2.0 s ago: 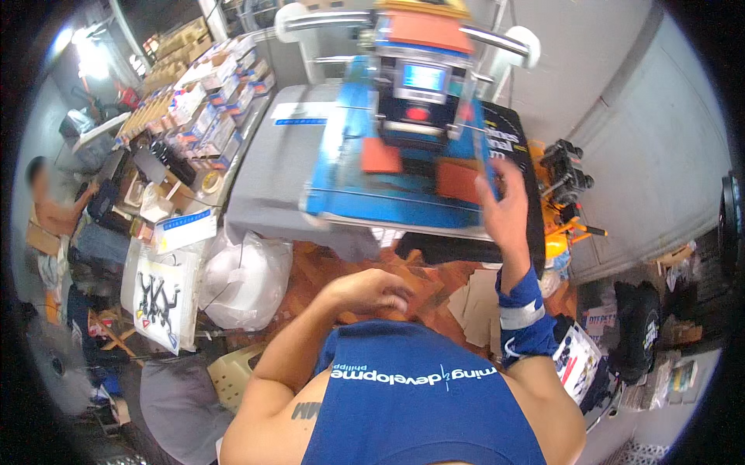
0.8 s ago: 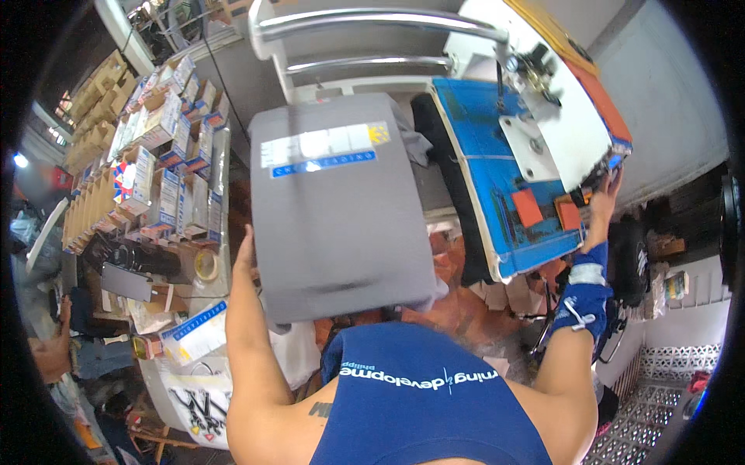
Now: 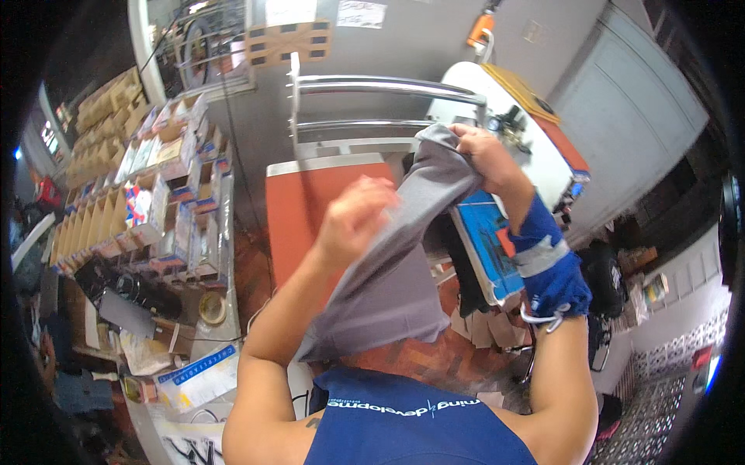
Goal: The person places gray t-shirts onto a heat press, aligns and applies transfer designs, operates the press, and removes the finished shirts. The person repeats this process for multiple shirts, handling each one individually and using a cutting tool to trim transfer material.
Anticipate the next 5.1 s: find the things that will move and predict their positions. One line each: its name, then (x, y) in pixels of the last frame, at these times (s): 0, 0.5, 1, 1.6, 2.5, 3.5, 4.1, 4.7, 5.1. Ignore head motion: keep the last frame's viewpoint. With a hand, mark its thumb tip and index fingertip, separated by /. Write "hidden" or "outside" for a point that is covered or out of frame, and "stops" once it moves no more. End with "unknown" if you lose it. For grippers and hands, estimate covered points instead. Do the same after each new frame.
gray t-shirt: (390, 262) (524, 370) (529, 388) (507, 366) (358, 356) (326, 240) (326, 228) (325, 237) (334, 247)
left hand: (401, 233)/(404, 203) (506, 354)/(541, 331) (476, 386)/(490, 339) (424, 385)/(433, 368) (240, 375)/(242, 367) (226, 176)/(226, 179) (303, 181)/(302, 172) (275, 277)/(260, 261) (239, 325)/(246, 322)
right hand: (449, 147)/(435, 136) (642, 357)/(655, 346) (605, 408)/(608, 401) (582, 381)/(583, 376) (470, 314)/(466, 313) (395, 154)/(393, 155) (325, 181)/(330, 170) (389, 248)/(406, 230) (437, 278)/(429, 280)

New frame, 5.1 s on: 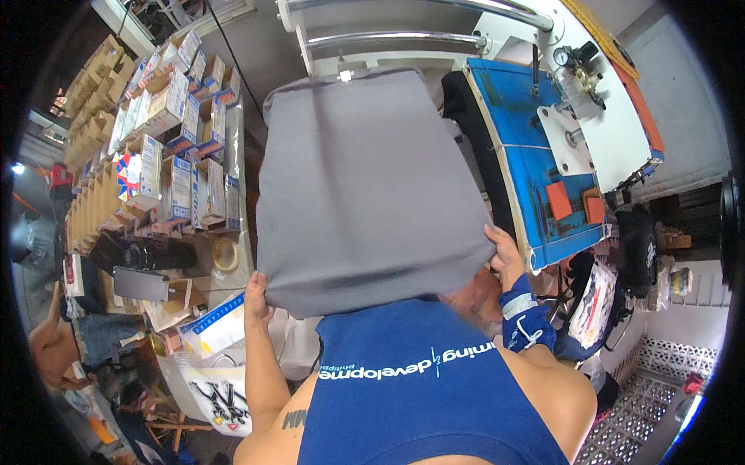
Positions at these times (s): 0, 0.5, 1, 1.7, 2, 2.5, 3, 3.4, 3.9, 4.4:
gray t-shirt: (367, 192) (366, 199) (376, 215) (364, 195) (364, 189) (364, 189) (365, 182) (355, 182) (362, 187) (366, 186)
left hand: (264, 271)/(272, 265) (267, 279)/(276, 276) (262, 281)/(271, 277) (285, 247)/(302, 246) (288, 198)/(296, 199) (275, 94)/(266, 90) (248, 152)/(271, 151) (241, 149)/(249, 148) (246, 144)/(253, 141) (287, 165)/(296, 174)
right hand: (482, 224)/(472, 223) (492, 236)/(484, 238) (492, 243)/(485, 242) (456, 223)/(441, 230) (442, 163)/(439, 169) (404, 73)/(415, 68) (454, 119)/(430, 128) (457, 128)/(446, 131) (469, 127)/(461, 133) (444, 144)/(440, 153)

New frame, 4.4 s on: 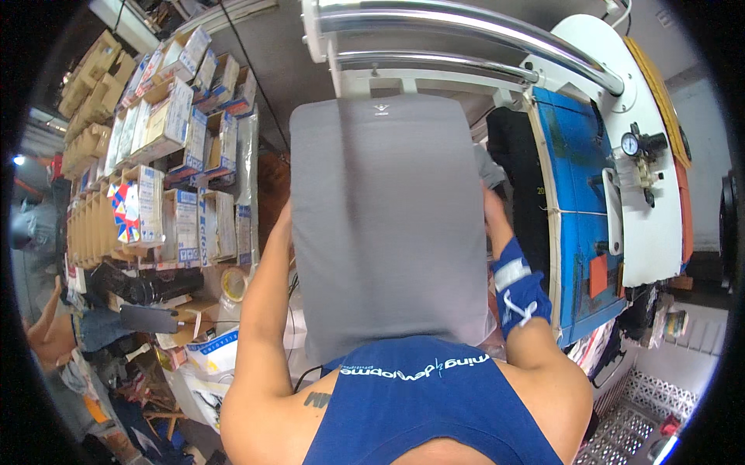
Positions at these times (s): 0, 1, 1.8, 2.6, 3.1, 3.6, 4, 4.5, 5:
transfer sheet with cheerleader figures: (209, 405) (209, 405) (235, 416) (259, 414) (405, 246) (394, 222) (395, 209) stops
left hand: (305, 190)/(313, 198) (317, 303)/(321, 302) (261, 383)/(253, 383) (314, 372)/(317, 362) (319, 297)/(333, 286) (347, 295)/(337, 273) (397, 159)/(389, 138) (377, 125)/(383, 117) (315, 263)/(316, 251)
right hand: (475, 186)/(469, 192) (489, 291)/(479, 288) outside (374, 382)/(377, 373) (463, 271)/(460, 266) (442, 281)/(460, 254) (445, 282)/(459, 258) (445, 287)/(459, 261) (452, 283)/(462, 262)

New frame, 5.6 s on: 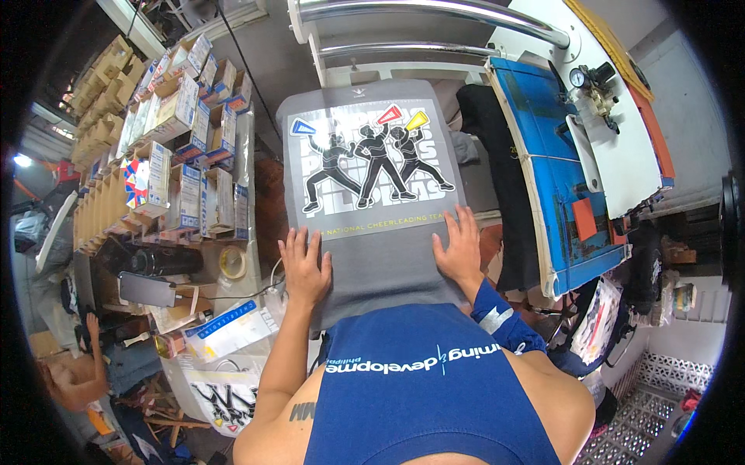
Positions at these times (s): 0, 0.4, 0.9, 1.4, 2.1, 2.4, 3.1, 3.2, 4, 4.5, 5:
left hand: (326, 256)/(317, 232) (285, 236)/(279, 227) (319, 255)/(312, 236) (319, 256)/(313, 237) (207, 249)/(188, 252) (151, 275)/(129, 309) (151, 272)/(131, 299) (150, 272)/(129, 299) (283, 248)/(274, 236) (320, 248)/(311, 231) (317, 251)/(311, 233)
right hand: (438, 237)/(448, 213) (437, 236)/(448, 213) (436, 237)/(447, 214) (437, 237)/(446, 214) (446, 224)/(455, 207) (444, 224)/(454, 207) (445, 224)/(455, 207) (445, 224)/(455, 207) (445, 224)/(455, 207) (444, 224)/(454, 206) (439, 230)/(452, 210)

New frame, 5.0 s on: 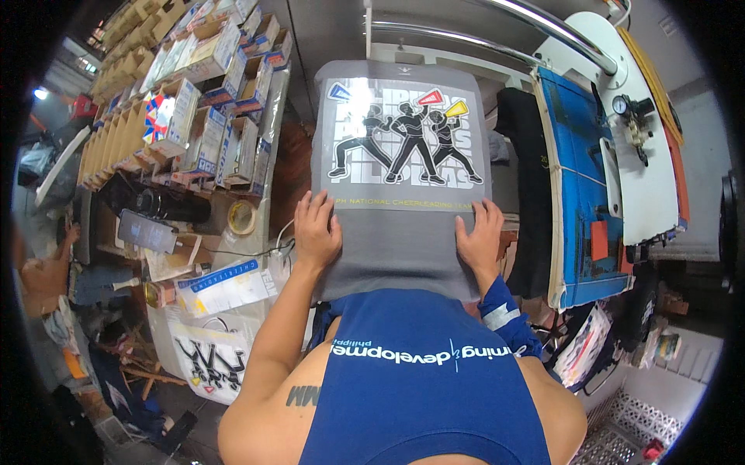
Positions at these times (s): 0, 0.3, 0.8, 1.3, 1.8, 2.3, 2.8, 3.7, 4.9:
left hand: (334, 219)/(332, 200) (333, 219)/(330, 200) (331, 220)/(328, 198) (306, 127)/(311, 128) (301, 100)/(312, 104) (286, 102)/(287, 94) (286, 105)/(286, 88) (278, 177)/(276, 160) (287, 183)/(286, 175)
right hand: (460, 221)/(476, 204) (460, 221)/(476, 204) (457, 222)/(473, 206) (500, 145)/(498, 147) (484, 111)/(474, 113) (500, 108)/(494, 108) (501, 108)/(497, 108) (508, 188)/(513, 180) (519, 203)/(520, 194)

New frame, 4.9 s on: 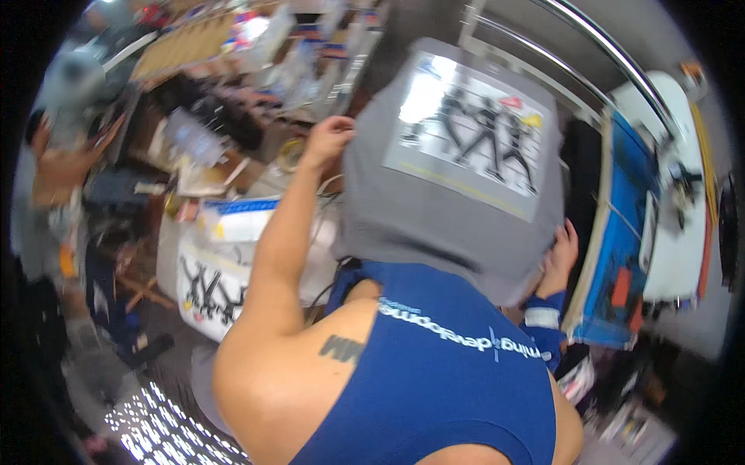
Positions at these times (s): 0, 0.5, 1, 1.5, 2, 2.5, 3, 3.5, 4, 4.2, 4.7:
blue and white heat press head: (640, 221) (640, 221) (640, 221) (640, 221) (640, 221) (635, 228) (567, 181) (499, 134) (495, 134) (474, 137) (474, 137)
left hand: (352, 131)/(352, 124) (342, 124)/(339, 116) (391, 176)/(396, 160) (390, 176)/(392, 160) (390, 174)/(394, 159) (391, 165)/(395, 149) (318, 265)/(316, 256) (333, 312)/(331, 304) (348, 321)/(346, 315) (381, 312)/(378, 304) (520, 276)/(512, 267)
right hand: (559, 225)/(562, 218) (553, 222)/(559, 218) (508, 225)/(521, 214) (508, 227)/(520, 216) (647, 297)/(647, 300) (636, 275)/(641, 292) (572, 256)/(636, 266) (474, 209)/(564, 190) (474, 224)/(550, 203) (532, 276)/(551, 264) (605, 302)/(608, 301)

